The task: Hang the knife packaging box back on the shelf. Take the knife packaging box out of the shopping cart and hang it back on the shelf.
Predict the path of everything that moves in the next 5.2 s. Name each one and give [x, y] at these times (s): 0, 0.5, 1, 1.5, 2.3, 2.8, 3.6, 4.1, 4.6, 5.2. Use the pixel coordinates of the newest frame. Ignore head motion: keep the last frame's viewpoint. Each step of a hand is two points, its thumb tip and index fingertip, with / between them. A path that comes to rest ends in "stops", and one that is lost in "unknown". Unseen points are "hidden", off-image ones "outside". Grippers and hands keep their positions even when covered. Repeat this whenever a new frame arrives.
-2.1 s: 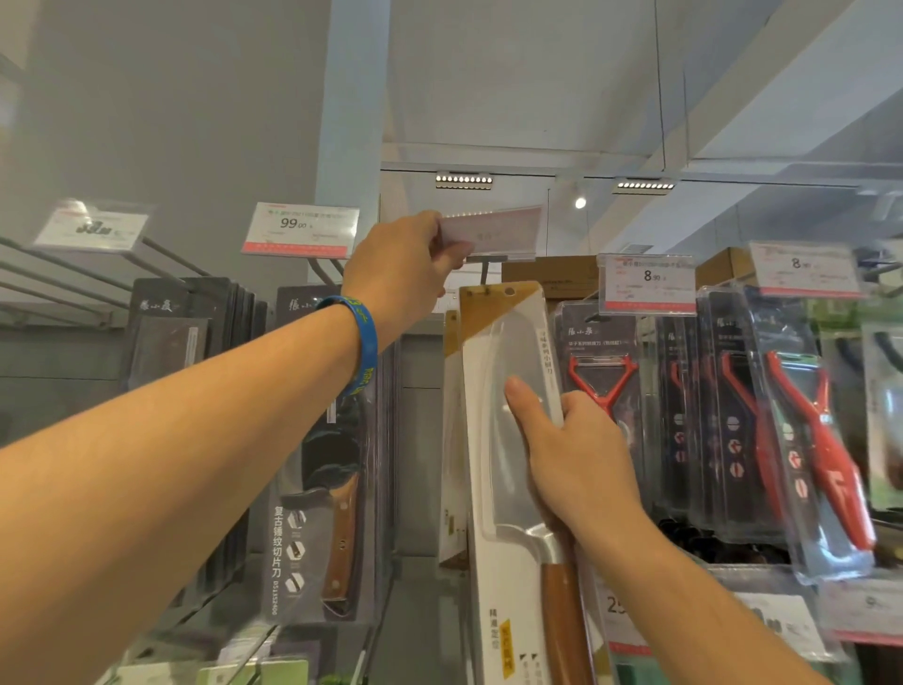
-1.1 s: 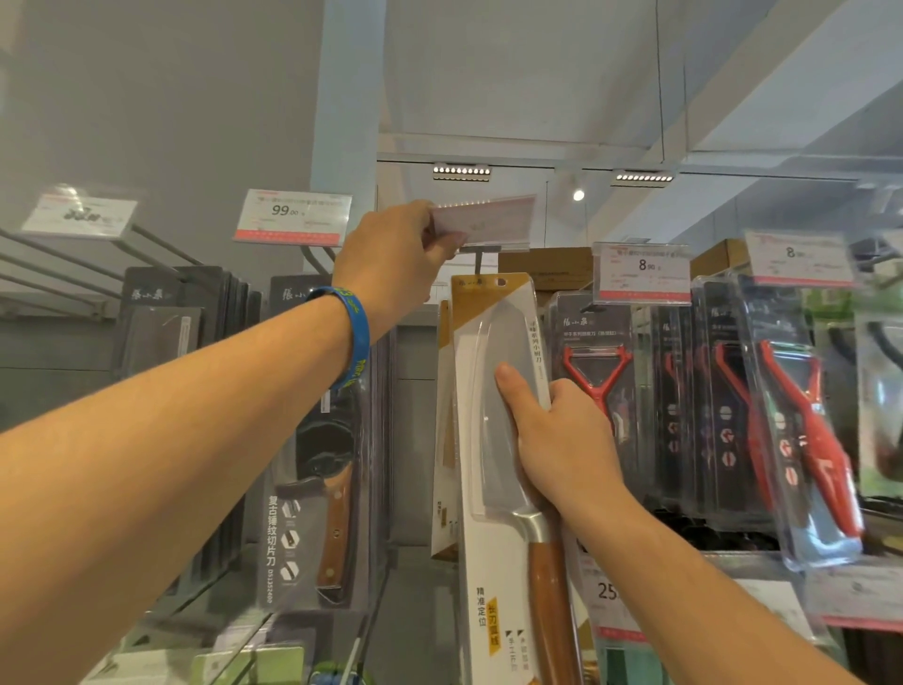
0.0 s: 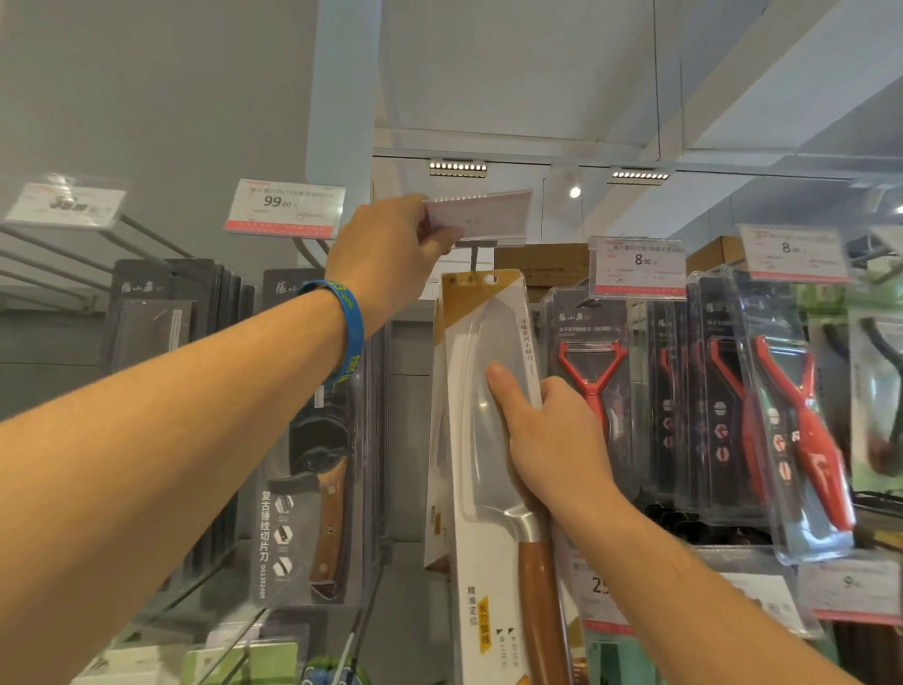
wood-handled knife in white and yellow package: [502, 491] [502, 489] [491, 484] [497, 487] [476, 455] [459, 439] hidden hidden hidden hidden
white and red 49 price tag: [477, 217] [475, 219] [477, 218] [481, 221] [488, 258] [479, 262] hidden hidden hidden hidden
left hand: [457, 223]/[442, 217] [458, 224]/[443, 223] [458, 224]/[443, 222] [459, 224]/[442, 226] [454, 269]/[456, 234] [420, 373]/[418, 336] unknown
right hand: [498, 358]/[511, 400] [483, 362]/[504, 396] [474, 361]/[499, 389] [484, 361]/[507, 390] [468, 378]/[494, 405] [504, 401]/[521, 413] unknown

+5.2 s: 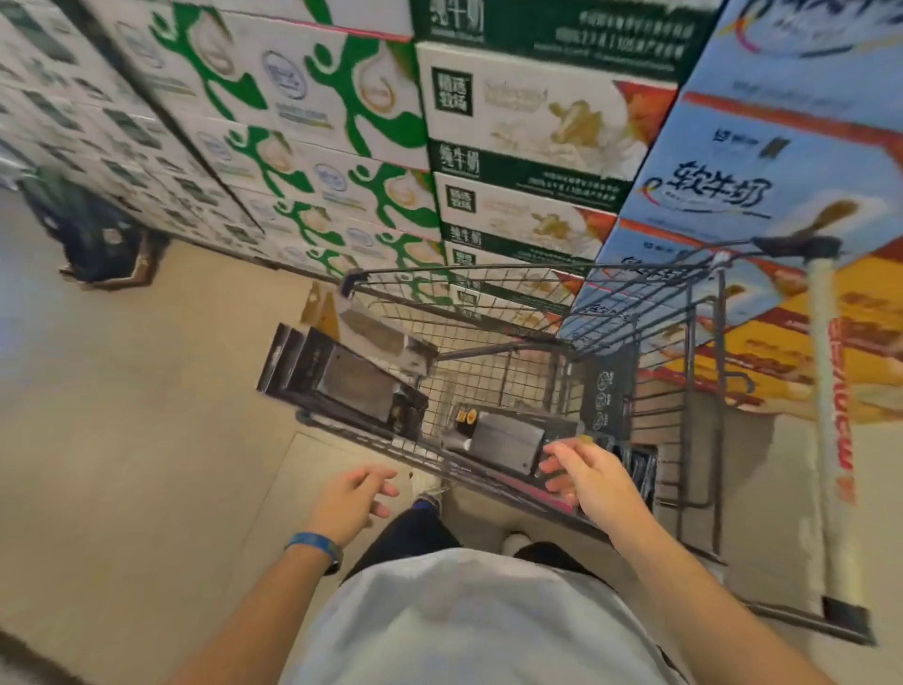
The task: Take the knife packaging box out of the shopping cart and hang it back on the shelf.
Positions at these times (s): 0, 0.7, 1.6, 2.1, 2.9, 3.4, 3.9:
wood-handled knife in white and yellow package: [372, 333] [369, 329] [417, 326] [401, 272] [420, 168] [500, 83] [236, 216]
wood-handled knife in white and yellow package: hidden hidden [396, 383] [407, 330] [434, 200] [670, 77] [422, 154]
left hand: [378, 475]/[395, 480] [321, 300]/[319, 310] [400, 277]/[376, 295] [383, 219]/[347, 226] [373, 90]/[408, 120] [492, 107]/[498, 118] [177, 204]/[208, 227]
right hand: [556, 448]/[543, 454] [413, 342]/[407, 350] [407, 344]/[452, 316] [373, 327]/[398, 336] [404, 239]/[412, 225] [649, 33]/[689, 63] [411, 94]/[414, 137]

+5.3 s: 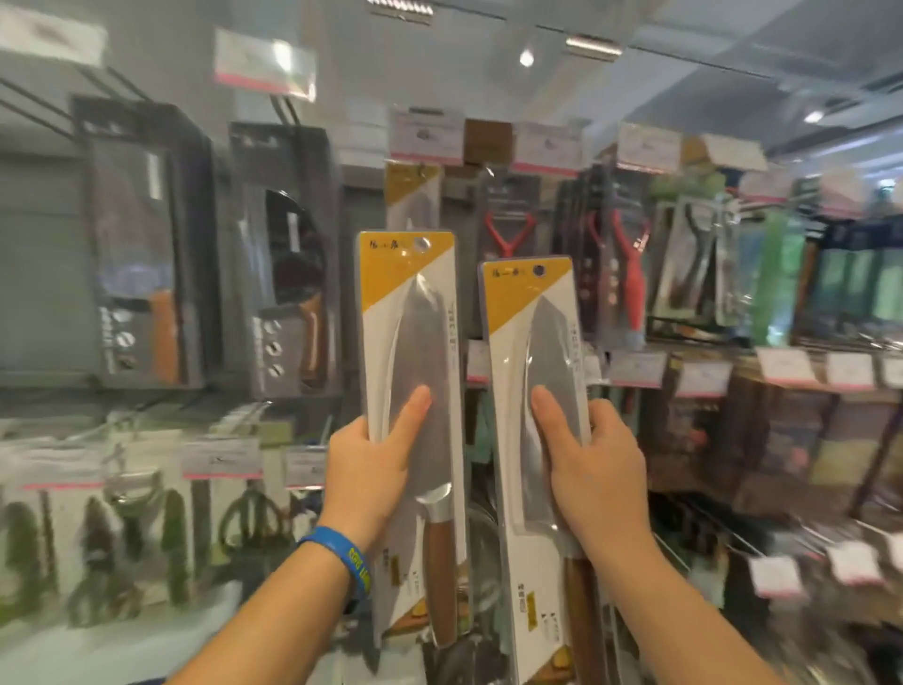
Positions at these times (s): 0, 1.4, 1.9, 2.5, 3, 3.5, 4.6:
wood-handled knife in white and yellow package: [415, 441] [356, 317] [369, 326] [366, 295] [370, 300] [373, 301] [363, 299]
wood-handled knife in white and yellow package: [547, 473] [466, 300] [482, 291] [468, 294] [466, 307] [481, 314] [463, 317]
white and red 49 price tag: [426, 138] [407, 101] [407, 83] [405, 87] [410, 110] [417, 119] [420, 128]
left hand: [418, 389]/[399, 444] [363, 247]/[362, 270] [395, 253]/[381, 278] [386, 226]/[375, 251] [399, 230]/[384, 253] [388, 228]/[381, 255] [382, 220]/[370, 251]
right hand: [543, 390]/[547, 418] [459, 204]/[473, 218] [471, 190]/[486, 207] [457, 199]/[470, 213] [456, 205]/[469, 223] [466, 210]/[477, 225] [449, 219]/[459, 233]

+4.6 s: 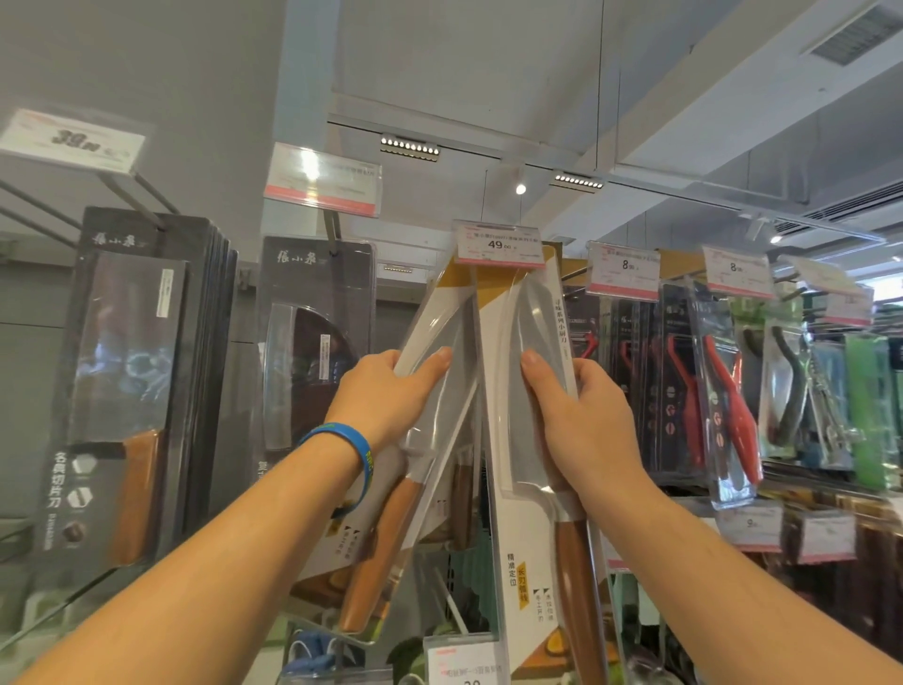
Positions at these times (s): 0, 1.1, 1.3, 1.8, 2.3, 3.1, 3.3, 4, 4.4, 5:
wood-handled knife in white and yellow package: [412, 445] [430, 441] [436, 443] [430, 449] [405, 471] [413, 432] [419, 435] [432, 437] [444, 419] [447, 406]
wood-handled knife in white and yellow package: [539, 466] [555, 462] [559, 460] [547, 462] [556, 434] [553, 452] [553, 451] [554, 464] [535, 467] [527, 459]
white and red 49 price tag: [498, 246] [498, 246] [498, 246] [498, 246] [499, 202] [498, 228] [496, 227] [494, 251] [494, 251] [503, 255]
left hand: [442, 347]/[421, 381] [444, 349]/[428, 386] [454, 358]/[430, 394] [462, 358]/[438, 396] [442, 370]/[420, 407] [437, 340]/[420, 384] [447, 348]/[430, 388] [443, 350]/[435, 388] [449, 373]/[420, 389] [490, 279]/[506, 224]
right hand: [535, 350]/[540, 364] [549, 346]/[556, 365] [555, 345]/[560, 365] [548, 343]/[552, 360] [562, 320]/[565, 336] [558, 338]/[560, 357] [556, 338]/[560, 356] [546, 347]/[551, 366] [525, 355]/[531, 372] [522, 348]/[528, 365]

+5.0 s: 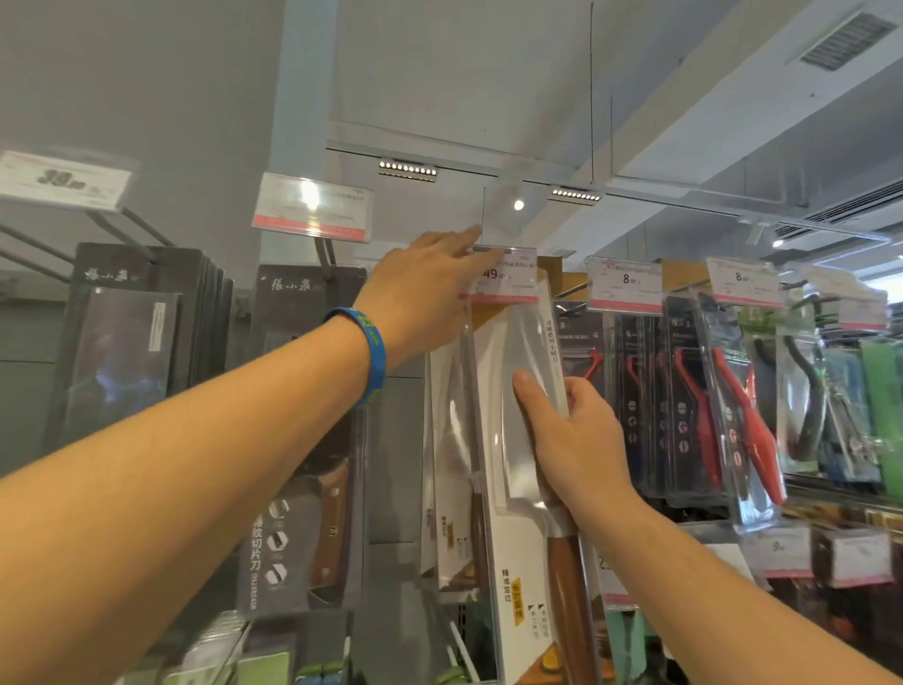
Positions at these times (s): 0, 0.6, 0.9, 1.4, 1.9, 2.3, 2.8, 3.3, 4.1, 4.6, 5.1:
wood-handled knife in white and yellow package: [533, 487] [506, 478] [506, 480] [509, 486] [505, 479] [512, 483] [491, 481] [490, 481] [486, 472] [471, 448] [465, 452]
white and red 49 price tag: [498, 275] [507, 243] [506, 244] [506, 244] [506, 242] [508, 242] [507, 244] [507, 245] [509, 249] [501, 266] [498, 298]
left hand: [486, 299]/[500, 243] [478, 239]/[474, 251] [478, 240]/[475, 253] [478, 239]/[476, 250] [478, 236]/[474, 247] [482, 235]/[476, 246] [483, 235]/[472, 254] [486, 235]/[470, 252] [487, 238]/[479, 247] [480, 277]/[493, 242] [471, 485]/[490, 494]
right hand: [523, 370]/[530, 387] [500, 372]/[509, 388] [503, 369]/[508, 390] [491, 370]/[508, 385] [509, 364]/[505, 389] [503, 367]/[511, 390] [486, 365]/[498, 386] [482, 368]/[495, 385] [470, 361]/[493, 382] [463, 391]/[479, 407] [535, 454]/[527, 471]

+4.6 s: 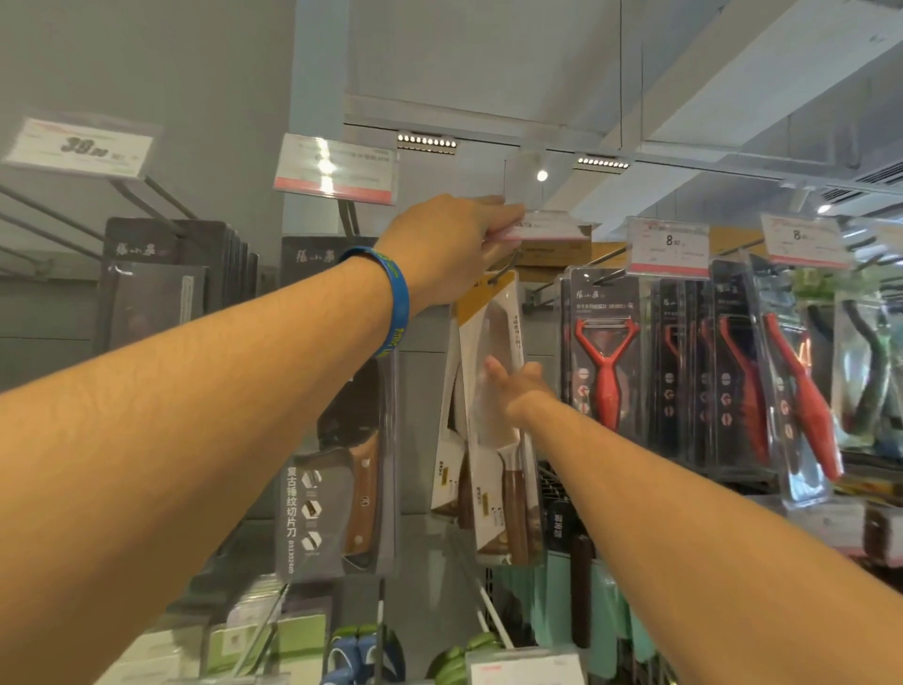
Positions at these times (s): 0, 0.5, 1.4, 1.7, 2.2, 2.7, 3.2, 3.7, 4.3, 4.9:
white and red 49 price tag: [536, 226] [535, 259] hidden hidden hidden hidden hidden hidden hidden hidden
left hand: [512, 240]/[525, 203] [506, 456]/[526, 464] unknown
right hand: [492, 363]/[508, 380] [574, 424]/[565, 441] unknown

